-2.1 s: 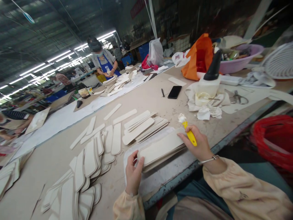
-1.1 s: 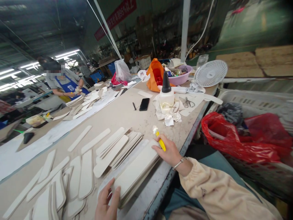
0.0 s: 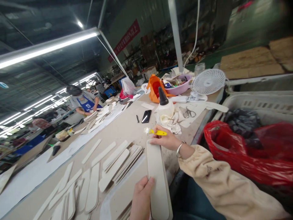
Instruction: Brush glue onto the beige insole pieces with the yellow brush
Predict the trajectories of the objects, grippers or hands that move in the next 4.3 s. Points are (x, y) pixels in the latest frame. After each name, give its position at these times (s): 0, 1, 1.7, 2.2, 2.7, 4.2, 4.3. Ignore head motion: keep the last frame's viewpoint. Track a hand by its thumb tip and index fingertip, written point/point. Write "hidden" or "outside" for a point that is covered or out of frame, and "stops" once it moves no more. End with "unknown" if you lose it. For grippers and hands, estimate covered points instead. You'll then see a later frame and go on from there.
yellow glue brush: (157, 133) (160, 134) (159, 136) (160, 135) (158, 139) stops
beige insole with white strip: (158, 180) (168, 177) (167, 179) (166, 176) (166, 183) hidden hidden
left hand: (156, 177)/(158, 179) (180, 199)/(183, 201) (178, 199)/(181, 200) (177, 206)/(182, 203) (167, 190)/(172, 186) (85, 189)/(83, 188) (84, 191)/(81, 189)
right hand: (150, 143)/(156, 134) (155, 143)/(158, 134) (154, 146)/(158, 137) (155, 147)/(159, 137) (152, 150)/(157, 141) (149, 143)/(155, 140) (150, 143)/(155, 140)

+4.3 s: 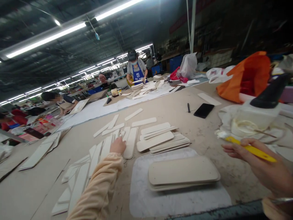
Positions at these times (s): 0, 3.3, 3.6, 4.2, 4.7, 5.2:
yellow glue brush: (247, 147) hidden (186, 173) (199, 170) (220, 177) (174, 180)
left hand: (127, 140)/(124, 137) (157, 187)/(149, 161) (158, 188)/(148, 160) (157, 185)/(148, 159) (157, 186)/(148, 160) (158, 190)/(148, 160)

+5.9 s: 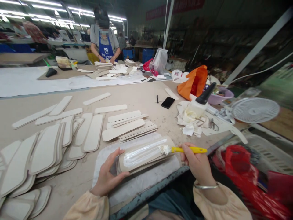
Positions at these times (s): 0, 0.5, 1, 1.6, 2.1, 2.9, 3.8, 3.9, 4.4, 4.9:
yellow glue brush: (184, 150) (195, 146) (212, 138) (217, 127) (215, 128) (189, 132) (170, 133) (169, 133) (154, 150) (175, 140)
white insole strip: (125, 119) (125, 119) (125, 119) (127, 118) (121, 121) (154, 148) (146, 152) (146, 151) (146, 153) (143, 151)
left hand: (127, 170)/(120, 149) (126, 171)/(119, 151) (117, 166)/(117, 150) (112, 137)/(112, 134) (105, 127)/(106, 128) (136, 146)/(135, 146) (125, 154)/(123, 149) (125, 154)/(123, 150) (125, 153)/(121, 151) (125, 153)/(121, 152)
right hand: (184, 145)/(180, 149) (195, 141)/(190, 144) (211, 132)/(205, 133) (222, 123)/(216, 125) (217, 125)/(210, 124) (179, 135)/(186, 133) (163, 137)/(166, 134) (163, 138)/(166, 135) (152, 160)/(153, 158) (168, 147)/(170, 145)

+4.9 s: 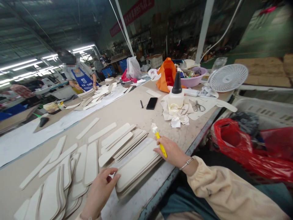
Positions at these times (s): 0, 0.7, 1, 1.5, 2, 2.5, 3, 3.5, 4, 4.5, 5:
yellow glue brush: (159, 141) (161, 137) (162, 135) (164, 131) (162, 129) (157, 138) (168, 130) (169, 132) (173, 137) (167, 151) (170, 150)
beige insole piece: (137, 166) (139, 166) (140, 167) (157, 173) (154, 165) (145, 160) (130, 159) (115, 214) outside (131, 209) (128, 217)
white insole strip: (136, 164) (139, 164) (140, 165) (154, 172) (154, 164) (145, 160) (130, 159) outside outside (130, 209) (127, 215)
beige insole piece: hidden hidden hidden hidden hidden hidden (151, 144) (152, 149) (154, 150) (150, 153) (146, 157)
left hand: (118, 174)/(117, 173) (118, 173)/(114, 171) (118, 172)/(116, 166) (138, 159)/(138, 161) (146, 156)/(145, 158) (136, 151)/(131, 143) (120, 159)/(116, 156) (103, 205)/(103, 194) (129, 212)/(129, 192) (131, 212)/(133, 191) (123, 205)/(124, 181)
right hand: (155, 151)/(157, 147) (158, 146)/(159, 140) (157, 146)/(159, 139) (156, 142)/(163, 136) (154, 138)/(161, 132) (150, 147)/(157, 142) (160, 135)/(167, 132) (161, 135)/(168, 134) (164, 138)/(172, 137) (158, 151)/(166, 149) (158, 154)/(167, 151)

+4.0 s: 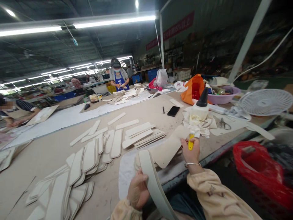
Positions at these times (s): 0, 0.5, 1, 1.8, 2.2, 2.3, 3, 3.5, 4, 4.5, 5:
yellow glue brush: (191, 141) (183, 149) (186, 149) (190, 144) (189, 139) (185, 137) (190, 123) (192, 124) (194, 125) stops
beige insole piece: (155, 186) (152, 172) (150, 173) (149, 169) (164, 165) (168, 161) (185, 157) (187, 155) stops
white insole strip: (154, 186) (150, 173) (149, 174) (149, 170) (166, 165) (170, 161) (188, 156) (191, 153) stops
beige insole piece: (171, 147) (168, 147) (163, 149) (161, 149) (159, 150) stops
left hand: (148, 176)/(148, 165) (147, 179)/(150, 168) (144, 171)/(144, 158) (146, 166)/(145, 157) (163, 160)/(162, 154) (168, 157)/(166, 152) (180, 158)/(194, 166) (195, 168)/(197, 171) (196, 170)/(193, 172) (193, 169)/(195, 172) (197, 175)/(196, 173)
right hand: (182, 138)/(189, 141) (175, 146)/(182, 148) (175, 149)/(182, 150) (183, 144)/(187, 145) (183, 142)/(188, 142) (180, 143)/(186, 141) (183, 125)/(189, 126) (186, 126)/(191, 127) (187, 127)/(193, 128) stops

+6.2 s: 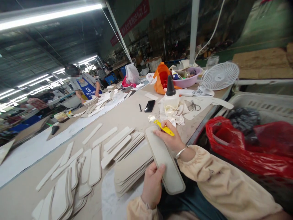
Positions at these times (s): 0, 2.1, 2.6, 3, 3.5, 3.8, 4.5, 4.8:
yellow glue brush: (163, 126) hidden (159, 133) (161, 133) (155, 137) (152, 133) (126, 166) (142, 150)
beige insole piece: (135, 162) (135, 162) (135, 162) (141, 158) (139, 162) (135, 163) (129, 167) (129, 167)
stack of beige insole pieces: (136, 169) (136, 169) (136, 169) (143, 166) (140, 168) (138, 168) (132, 172) (132, 172)

